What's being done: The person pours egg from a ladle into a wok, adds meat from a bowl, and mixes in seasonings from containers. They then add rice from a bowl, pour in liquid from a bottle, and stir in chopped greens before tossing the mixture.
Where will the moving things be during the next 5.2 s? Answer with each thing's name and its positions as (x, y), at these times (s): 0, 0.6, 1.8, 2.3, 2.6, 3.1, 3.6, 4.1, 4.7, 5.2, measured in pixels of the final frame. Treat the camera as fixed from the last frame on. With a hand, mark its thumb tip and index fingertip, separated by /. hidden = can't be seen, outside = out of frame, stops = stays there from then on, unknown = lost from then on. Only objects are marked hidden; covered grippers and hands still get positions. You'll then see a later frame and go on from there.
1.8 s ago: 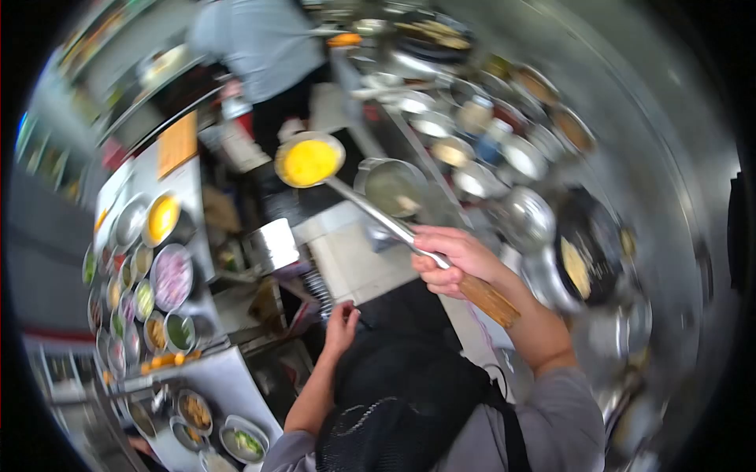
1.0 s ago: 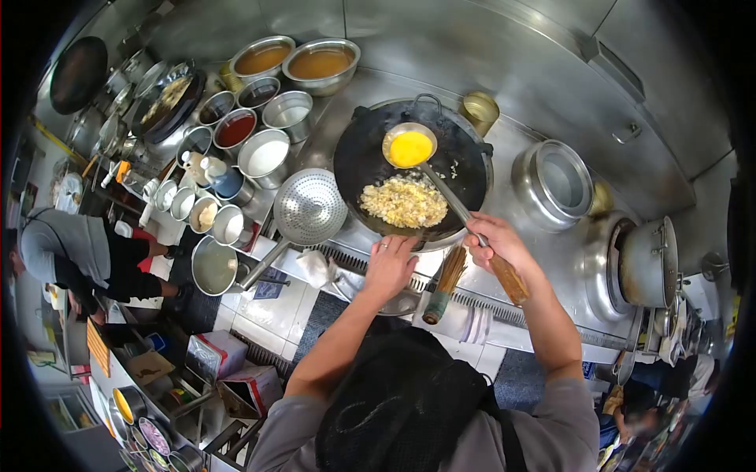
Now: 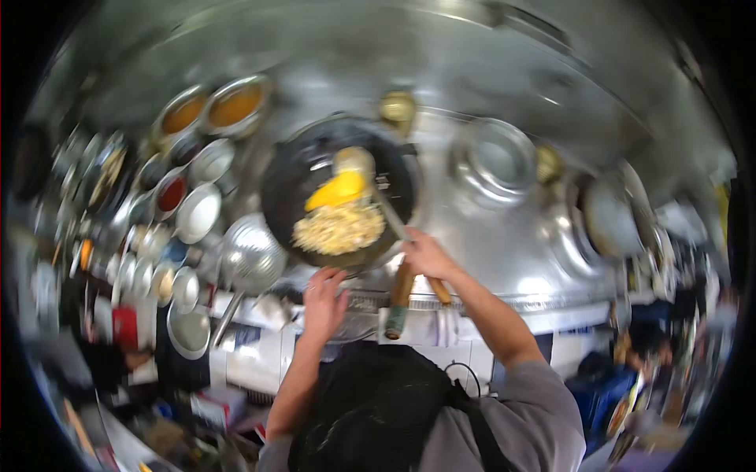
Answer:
long steel ladle with wooden handle: (392, 217) (416, 242) (401, 293) (363, 244) (380, 243) (451, 259) (498, 282) (457, 301) hidden hidden
left hand: (347, 291)/(343, 271) (357, 300)/(360, 280) (412, 397)/(418, 390) (322, 348)/(326, 335) (354, 286)/(353, 272) (364, 276)/(358, 276) (364, 283)/(359, 277) (367, 381)/(372, 378) outside outside
right hand: (402, 243)/(402, 229) (419, 276)/(417, 246) (438, 357)/(458, 335) (386, 277)/(393, 264) (408, 282)/(417, 276) (454, 295)/(456, 290) (479, 321)/(487, 310) (439, 339)/(447, 326) (253, 307)/(249, 285) outside

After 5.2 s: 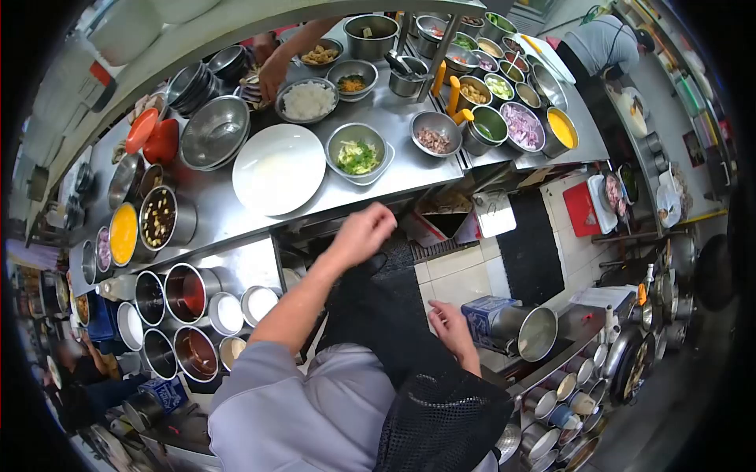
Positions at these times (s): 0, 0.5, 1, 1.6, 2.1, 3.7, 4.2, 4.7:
steel bowl for meat: (435, 135) (444, 147) (509, 374) outside outside outside (457, 389) (310, 84)
left hand: (392, 219)/(389, 220) (437, 137)/(433, 139) (512, 360)/(516, 360) outside outside outside unknown
right hand: (435, 310)/(434, 298) (498, 377)/(505, 375) (341, 471)/outside (329, 468)/(323, 471) outside (313, 462)/outside unknown

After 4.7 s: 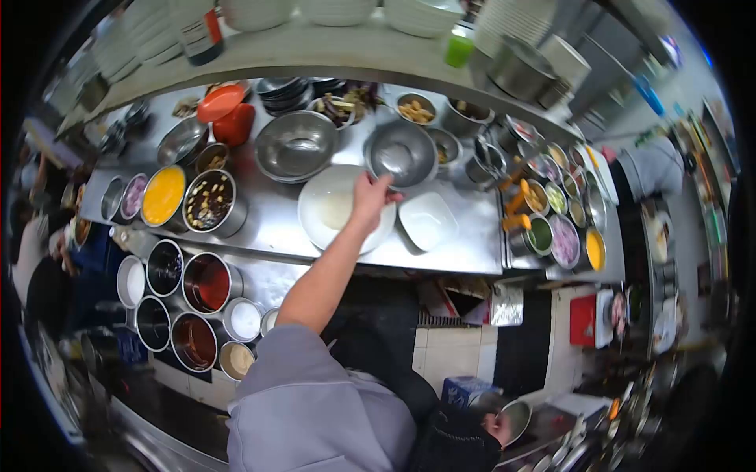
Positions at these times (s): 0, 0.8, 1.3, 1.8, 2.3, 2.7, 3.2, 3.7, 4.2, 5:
steel bowl for meat: (400, 153) (367, 93) hidden hidden hidden hidden hidden hidden hidden hidden
steel bowl of white rice: (391, 154) (391, 154) (391, 154) (391, 154) (389, 149) (446, 146) (535, 337) (545, 428) (553, 432) (557, 429)
metal seasoning spoon: hidden hidden hidden hidden hidden hidden hidden hidden (573, 468) (554, 465)
left hand: (389, 173)/(387, 169) (370, 115)/(365, 110) (330, 89)/(322, 89) (362, 114)/(354, 113) (354, 148)/(354, 143) (398, 143)/(398, 135) (516, 319)/(525, 312) (537, 413)/(543, 410) (543, 418)/(548, 414) (549, 414)/(553, 412)
right hand: (489, 419)/(496, 413) (468, 365)/(468, 362) (466, 335)/(466, 338) (470, 334)/(470, 334) (474, 363)/(473, 363) (475, 390)/(475, 389) (466, 442)/(466, 441) outside (573, 469)/(573, 468) outside/(553, 470)

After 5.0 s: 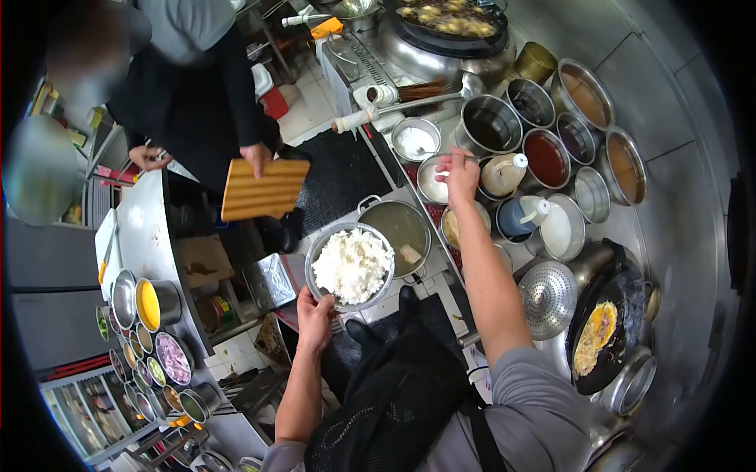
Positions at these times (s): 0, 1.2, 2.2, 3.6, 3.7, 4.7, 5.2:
steel bowl of white rice: (350, 267) (370, 178) (410, 201) (399, 197) stops
metal seasoning spoon: (437, 156) (473, 164) (509, 213) (493, 234) (493, 235) (514, 243) (517, 244)
left hand: (331, 297)/(327, 279) (356, 199)/(351, 190) (389, 226)/(383, 213) (383, 227)/(379, 211) stops
right hand: (456, 146)/(448, 147) (496, 163)/(484, 161) (534, 214)/(522, 211) (505, 229)/(497, 229) (503, 232)/(493, 232) (531, 239)/(521, 237) (538, 243)/(529, 240)

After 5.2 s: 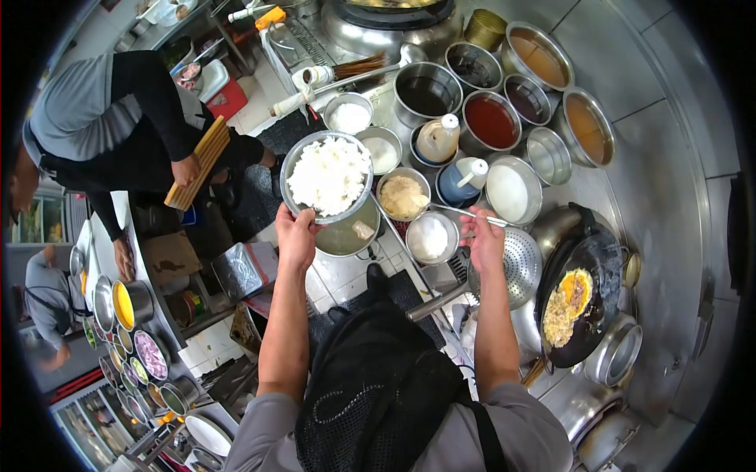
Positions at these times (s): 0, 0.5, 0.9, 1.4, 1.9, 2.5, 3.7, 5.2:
steel bowl of white rice: (327, 177) (332, 178) (331, 179) (334, 177) (363, 195) (309, 208) (303, 218) (291, 286)
metal seasoning spoon: (459, 211) (461, 209) (462, 209) (463, 209) (461, 240) (411, 210) stops
squeeze bottle of dark sauce: (464, 178) (464, 178) (464, 178) (464, 178) (464, 178) (464, 178) (532, 229) (437, 302)
left hand: (311, 207)/(306, 192) (316, 208)/(311, 196) (316, 208)/(312, 193) (318, 206)/(313, 192) (338, 221)/(339, 202) (294, 239)/(290, 223) (288, 251)/(282, 233) (284, 315)/(279, 298)
right hand: (481, 208)/(472, 206) (483, 206)/(472, 204) (484, 206)/(475, 203) (487, 206)/(477, 204) (460, 236)/(452, 226) (434, 258)/(456, 210) (486, 252)/(567, 185) (426, 300)/(471, 239)

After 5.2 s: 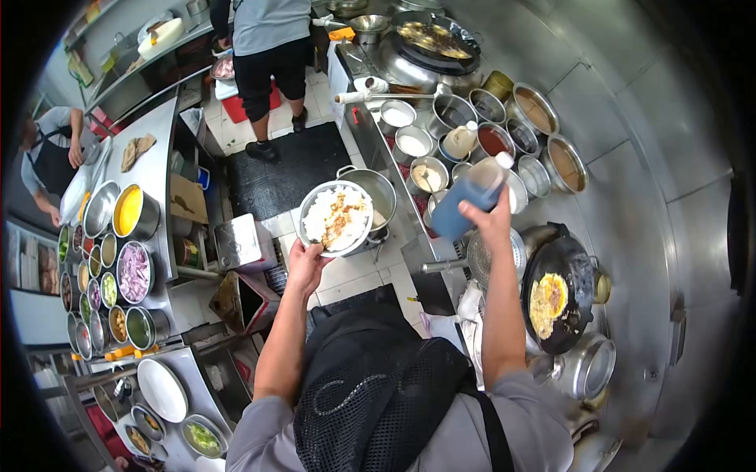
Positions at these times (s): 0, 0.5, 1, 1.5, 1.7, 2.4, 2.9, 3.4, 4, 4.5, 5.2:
long steel ladle with wooden handle: hidden hidden (569, 373) (532, 407) (562, 416) (578, 349) (573, 334) (612, 376) (596, 347) (593, 344) (604, 367)
steel bowl of white rice: (335, 218) (294, 268) (344, 243) (429, 274) (454, 279) (498, 297) (483, 287) (496, 295) (498, 299) (500, 311) (494, 308)
squeeze bottle of dark sauce: (472, 197) (474, 165) (504, 183) stops
left hand: (321, 243)/(318, 230) (296, 297)/(284, 285) (331, 273)/(327, 261) (407, 301)/(409, 281) (434, 305)/(433, 285) (481, 321)/(480, 302) (464, 312)/(464, 292) (477, 315)/(479, 295) (479, 325)/(480, 304) (482, 335)/(483, 314) (475, 333)/(475, 313)
right hand: (463, 202)/(488, 173) (458, 169)/(480, 161) (555, 369)/(570, 365) (504, 420)/(512, 421) (535, 442)/(541, 442) (575, 385)/(580, 377) (572, 369)/(577, 359) (611, 413)/(621, 401) (582, 383)/(581, 381) (584, 367)/(577, 367) (605, 405)/(614, 392)

